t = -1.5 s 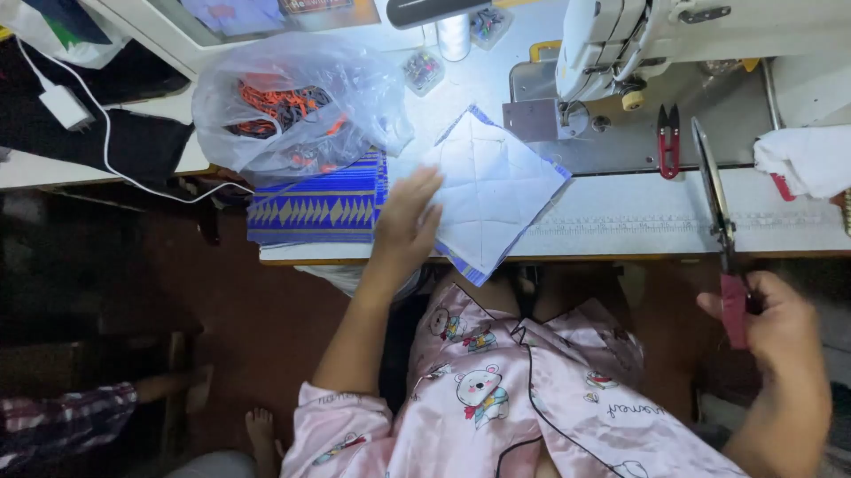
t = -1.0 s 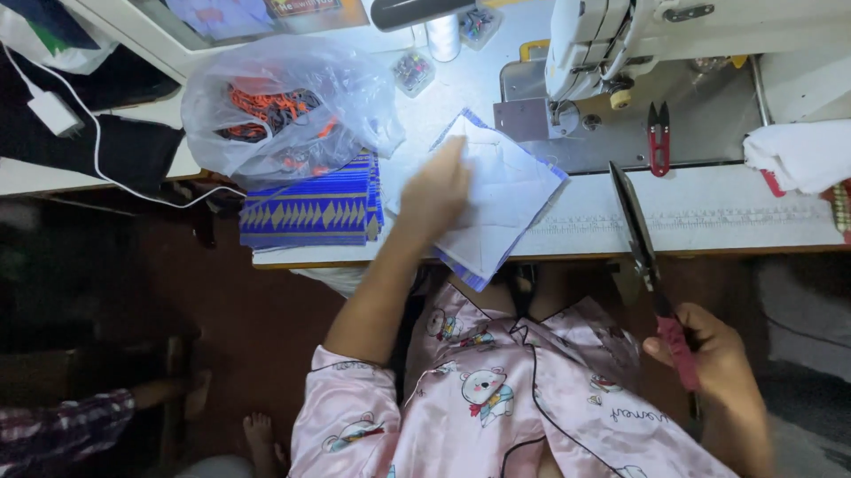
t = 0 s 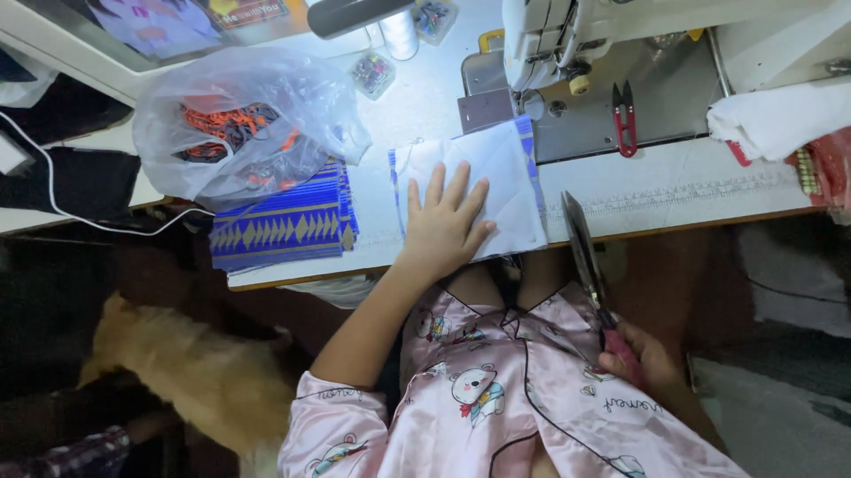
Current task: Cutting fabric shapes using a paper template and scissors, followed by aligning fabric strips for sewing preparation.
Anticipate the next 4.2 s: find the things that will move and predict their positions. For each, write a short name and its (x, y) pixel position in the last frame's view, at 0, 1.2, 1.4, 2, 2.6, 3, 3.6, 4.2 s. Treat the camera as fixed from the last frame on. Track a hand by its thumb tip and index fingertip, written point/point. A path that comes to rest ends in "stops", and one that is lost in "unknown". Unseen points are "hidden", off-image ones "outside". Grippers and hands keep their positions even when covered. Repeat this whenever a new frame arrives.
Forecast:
large scissors with pink-wrapped handle: (598, 300) (589, 307) (583, 295) (575, 284) (575, 281) (572, 279) (572, 273) (568, 266)
white quilted fabric square with blue backing: (468, 193) (445, 196) (442, 196) (442, 199) (443, 202) (448, 213) (448, 216) (445, 219)
left hand: (493, 224)/(484, 183) (512, 211)/(476, 159) (512, 214)/(477, 160) unknown
right hand: (598, 357)/(592, 319) (603, 356)/(590, 333) (604, 341)/(594, 336) (577, 337)/(590, 343) (581, 337)/(594, 344) (577, 330)/(586, 334) (571, 322)/(591, 333) (569, 315)/(577, 326)

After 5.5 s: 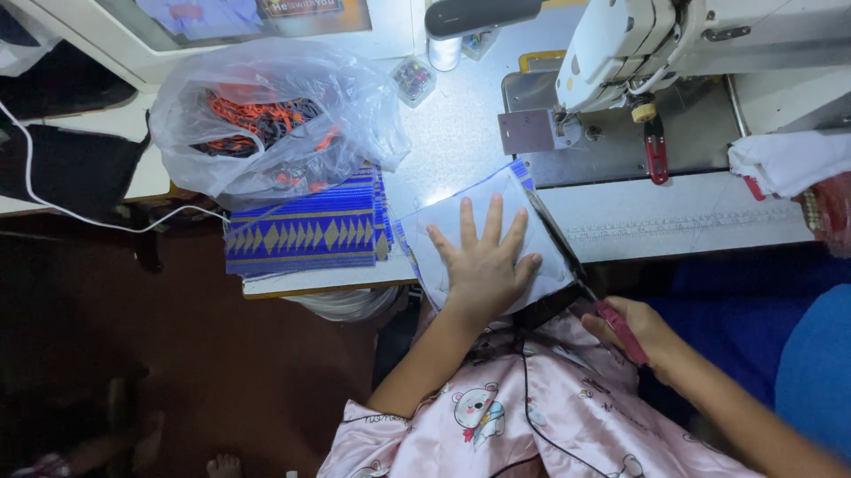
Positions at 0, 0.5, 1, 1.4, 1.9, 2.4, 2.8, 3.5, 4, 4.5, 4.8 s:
large scissors with pink-wrapped handle: (581, 279) (570, 277) (570, 275) (575, 275) (561, 254) (562, 257) (559, 254) (561, 266) (557, 263) (594, 254) (623, 249)
white quilted fabric square with blue backing: (487, 246) (486, 253) (485, 253) (484, 254) (483, 256) (485, 256) (484, 258) (476, 260) (478, 263) (469, 244) (454, 230)
left hand: (538, 253)/(523, 214) (540, 260)/(526, 220) (538, 260)/(525, 219) (536, 262)/(524, 220) (534, 265)/(523, 223) (536, 266)/(524, 225) (536, 268)/(525, 226) (512, 222)/(512, 191) (515, 227)/(517, 196) (521, 247)/(532, 211) (500, 238)/(483, 199)
right hand: (577, 319)/(596, 330) (566, 317)/(587, 329) (567, 316)/(589, 332) (569, 318)/(587, 328) (570, 276)/(566, 313) (553, 295)/(581, 315) (551, 300)/(580, 312) (562, 301)/(579, 318) (554, 301)/(577, 321) (591, 288)/(614, 308) (626, 282)/(641, 299)

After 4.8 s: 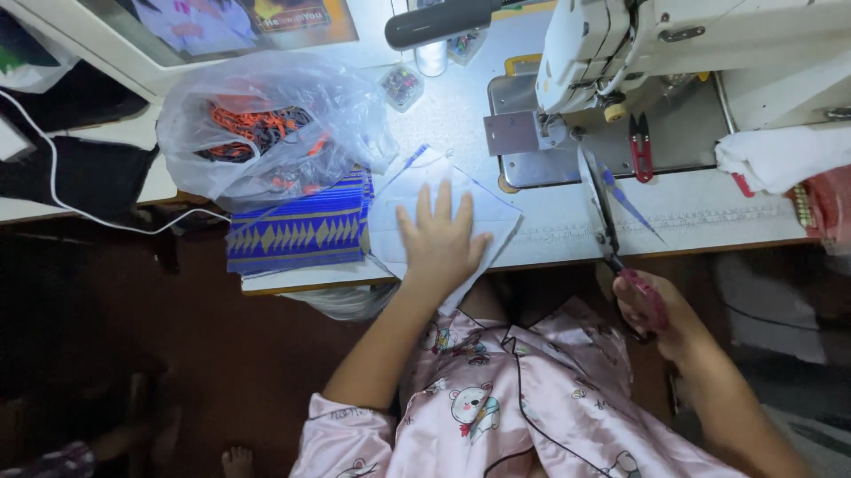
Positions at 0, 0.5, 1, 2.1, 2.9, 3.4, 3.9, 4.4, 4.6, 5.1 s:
large scissors with pink-wrapped handle: (609, 246) (601, 253) (607, 273) (630, 314) (607, 309) (601, 306) (600, 306) (604, 310) (597, 309) (596, 307)
white quilted fabric square with blue backing: (440, 227) (472, 226) (462, 225) (464, 229) (459, 233) (459, 232) (458, 234) (459, 237) (462, 241) (464, 243)
left hand: (486, 235)/(468, 197) (520, 258)/(518, 209) (511, 246)/(512, 209) (513, 244)/(509, 210) (517, 245)/(504, 204) (517, 246)/(503, 204) (516, 248)/(503, 205) (515, 247)/(508, 209) (519, 251)/(511, 212) (521, 255)/(512, 216)
right hand: (612, 278)/(628, 295) (609, 303)/(618, 299) (622, 330)/(638, 322) (646, 369)/(644, 356) (629, 363)/(634, 360) (611, 351)/(624, 359) (610, 353)/(631, 363) (616, 358)/(629, 369) (611, 356)/(622, 364) (613, 354)/(621, 359)

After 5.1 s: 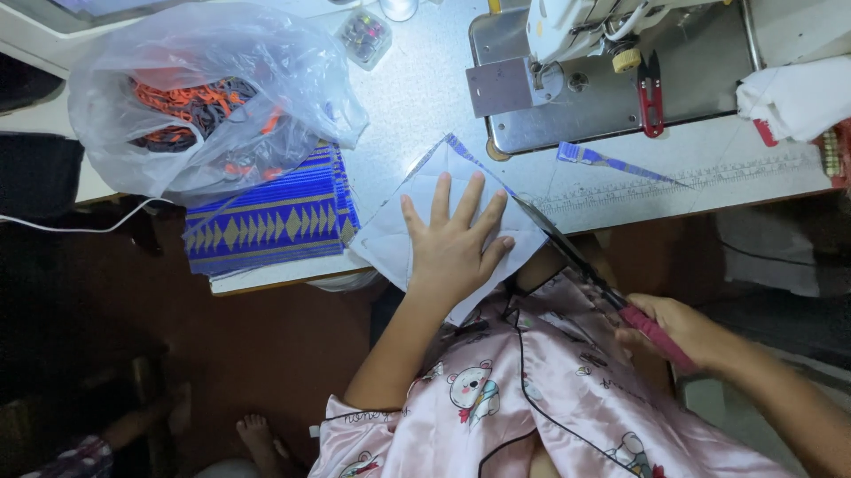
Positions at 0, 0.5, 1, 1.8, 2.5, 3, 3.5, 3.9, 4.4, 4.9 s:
large scissors with pink-wrapped handle: (597, 284) (597, 284) (595, 281) (598, 282) (612, 297) (594, 272) (578, 260) stops
left hand: (513, 239)/(502, 195) (513, 239)/(505, 195) (512, 239)/(503, 193) (500, 233)/(491, 188) (499, 232)/(491, 188) (502, 237)/(492, 190) (500, 234)/(488, 189) (499, 234)/(490, 191) (499, 235)/(481, 187) (486, 226)/(465, 186)
right hand: (615, 336)/(623, 337) (609, 332)/(623, 335) (600, 333)/(618, 336) (606, 336)/(621, 344) (638, 346)/(652, 348) (618, 310)/(625, 322) (591, 309)/(613, 308) (595, 311)/(613, 308) (592, 311)/(615, 315) (591, 314)/(617, 320)

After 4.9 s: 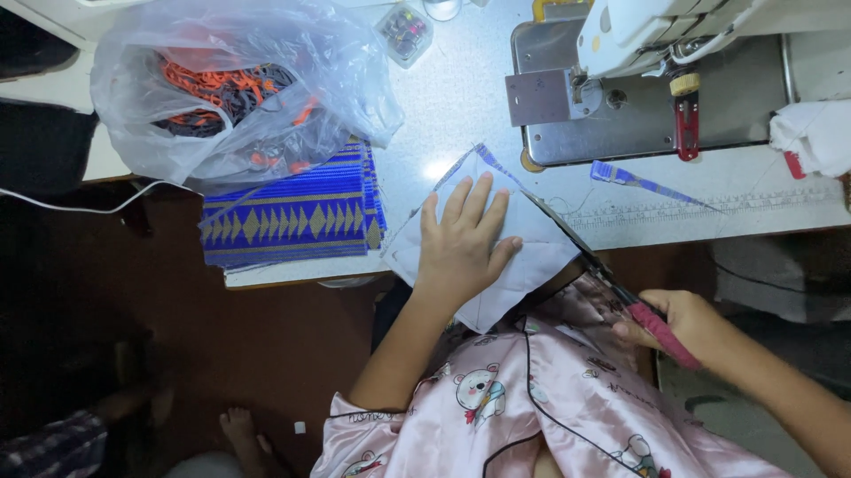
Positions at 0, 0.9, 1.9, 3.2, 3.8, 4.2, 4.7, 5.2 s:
large scissors with pink-wrapped handle: (602, 274) (588, 252) (578, 240) (564, 225) (562, 225) (579, 224) (647, 217) (666, 230)
white quilted fabric square with blue backing: (480, 239) (478, 237) (479, 238) (477, 240) (477, 239) (467, 245) (468, 209) (456, 209)
left hand: (520, 237)/(502, 195) (517, 236)/(500, 194) (514, 237)/(499, 193) (513, 240)/(497, 194) (512, 240)/(498, 195) (500, 241)/(487, 198) (501, 206)/(492, 190) (484, 216)/(481, 198)
right hand: (613, 331)/(638, 339) (597, 308)/(626, 315) (587, 291)/(622, 293) (568, 271)/(594, 276) (563, 273)/(604, 275) (582, 274)/(608, 283) (648, 259)/(666, 263) (655, 280)/(672, 274)

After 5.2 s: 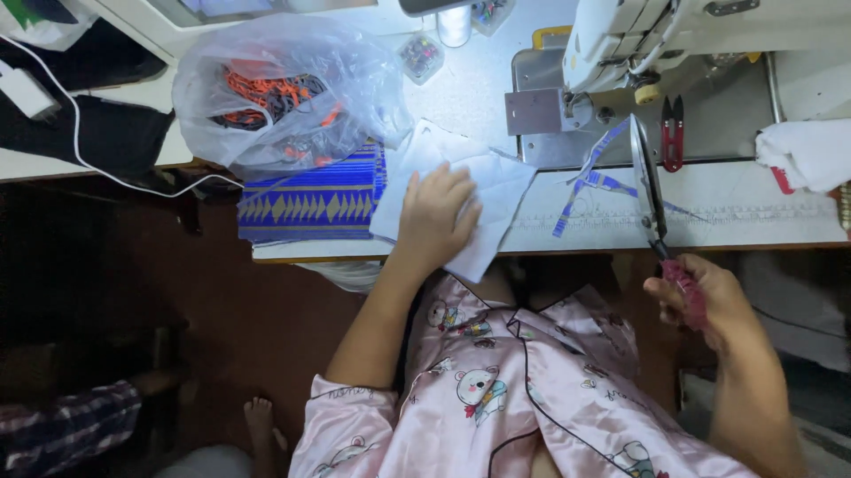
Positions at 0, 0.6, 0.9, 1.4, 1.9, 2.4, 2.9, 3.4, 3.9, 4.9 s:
large scissors with pink-wrapped handle: (657, 236) (663, 270) (621, 303) (587, 259) (573, 258) (587, 263) (619, 328) (598, 300) (590, 296) (591, 298)
left hand: (476, 206)/(475, 191) (497, 212)/(493, 172) (500, 224)/(495, 177) (500, 245)/(495, 190) (497, 251)/(499, 189) (505, 237)/(492, 176) (513, 217)/(489, 166) stops
right hand: (645, 285)/(663, 280) (672, 341)/(702, 300) (651, 314)/(643, 326) (595, 306)/(618, 308) (589, 301)/(600, 300) (600, 310)/(607, 307) (631, 373)/(652, 377) (611, 347)/(622, 357) (590, 342)/(610, 350) (589, 342)/(610, 350)

